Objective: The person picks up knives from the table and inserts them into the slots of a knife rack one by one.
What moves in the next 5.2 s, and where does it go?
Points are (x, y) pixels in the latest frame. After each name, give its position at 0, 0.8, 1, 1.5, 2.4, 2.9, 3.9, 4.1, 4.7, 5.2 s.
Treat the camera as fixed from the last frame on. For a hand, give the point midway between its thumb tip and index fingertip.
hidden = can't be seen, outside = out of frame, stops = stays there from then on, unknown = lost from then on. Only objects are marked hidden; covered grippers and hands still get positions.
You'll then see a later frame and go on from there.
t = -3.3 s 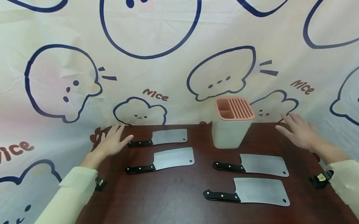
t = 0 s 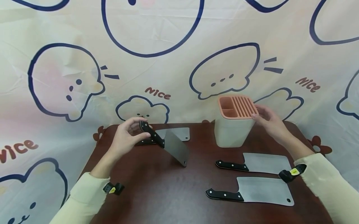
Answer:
steel cleaver with black handle: (172, 145) (176, 140) (172, 142) (174, 139) (192, 132) (200, 129) (201, 128) (202, 126) (205, 113) (211, 100)
left hand: (145, 128) (160, 119) (162, 116) (168, 109) (192, 98) (199, 96) (191, 95) (182, 99) (166, 110) (151, 116)
right hand: (249, 110) (250, 110) (250, 110) (250, 107) (216, 108) (200, 109) (199, 108) (201, 105) (207, 90) (215, 76)

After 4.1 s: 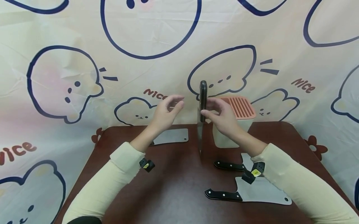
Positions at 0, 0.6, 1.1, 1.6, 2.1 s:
steel cleaver with black handle: (201, 126) (204, 113) (209, 101) (221, 86) (240, 77)
left hand: (181, 101) (165, 111) (150, 117) (141, 128) (142, 139)
right hand: (199, 106) (205, 92) (213, 78) (230, 61) (251, 50)

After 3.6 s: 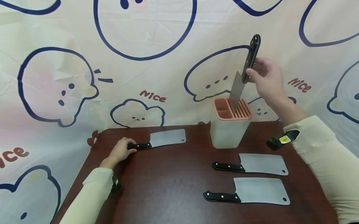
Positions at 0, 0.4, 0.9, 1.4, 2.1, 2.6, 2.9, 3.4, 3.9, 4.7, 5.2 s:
steel cleaver with black handle: (238, 87) (234, 93) (232, 100) (229, 101) (231, 104) (230, 104) stops
steel cleaver with black handle: (159, 139) (159, 138) (159, 138) (160, 133) (160, 131) (160, 135) (158, 137) (157, 140) (160, 141) (176, 137) (186, 134)
left hand: (132, 147) (132, 146) (131, 145) (130, 133) (135, 120) (137, 116) (138, 115) (141, 112) (150, 110) (169, 104) (180, 100)
right hand: (244, 64) (241, 71) (232, 84) (230, 90) (230, 97) (229, 97) (228, 97) (235, 97) (236, 98) (221, 104) (209, 107)

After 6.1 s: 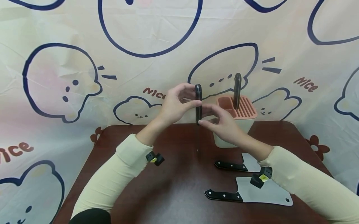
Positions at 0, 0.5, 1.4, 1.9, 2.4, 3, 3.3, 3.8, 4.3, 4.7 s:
steel cleaver with black handle: (199, 129) (200, 130) (208, 125) (217, 120) (226, 116) (245, 108) (253, 103) (266, 90) (266, 81) (259, 77)
left hand: (196, 95) (198, 95) (187, 103) (184, 116) (187, 129) (196, 148) (200, 154) (207, 168) (212, 178) (216, 187)
right hand: (196, 114) (197, 115) (208, 111) (219, 107) (231, 98) (255, 88) (266, 81) (282, 68) (281, 60) (270, 56)

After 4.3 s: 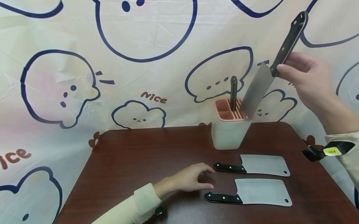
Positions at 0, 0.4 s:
steel cleaver with black handle: (261, 83) (254, 79)
left hand: (211, 180) (215, 190)
right hand: (274, 62) (264, 58)

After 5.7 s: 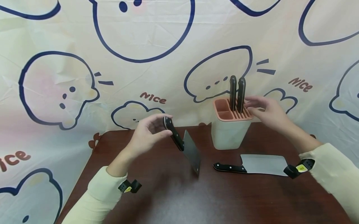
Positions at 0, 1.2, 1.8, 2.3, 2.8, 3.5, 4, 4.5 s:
steel cleaver with black handle: (190, 149) (186, 141) (196, 137) (196, 136) (198, 135) (214, 134) (231, 134) (246, 132)
left hand: (169, 125) (181, 106) (193, 100) (194, 99) (196, 97) (190, 105) (196, 118) (205, 133)
right hand: (242, 103) (206, 114) (193, 116) (192, 117) (195, 116) (215, 113) (237, 110) (257, 109)

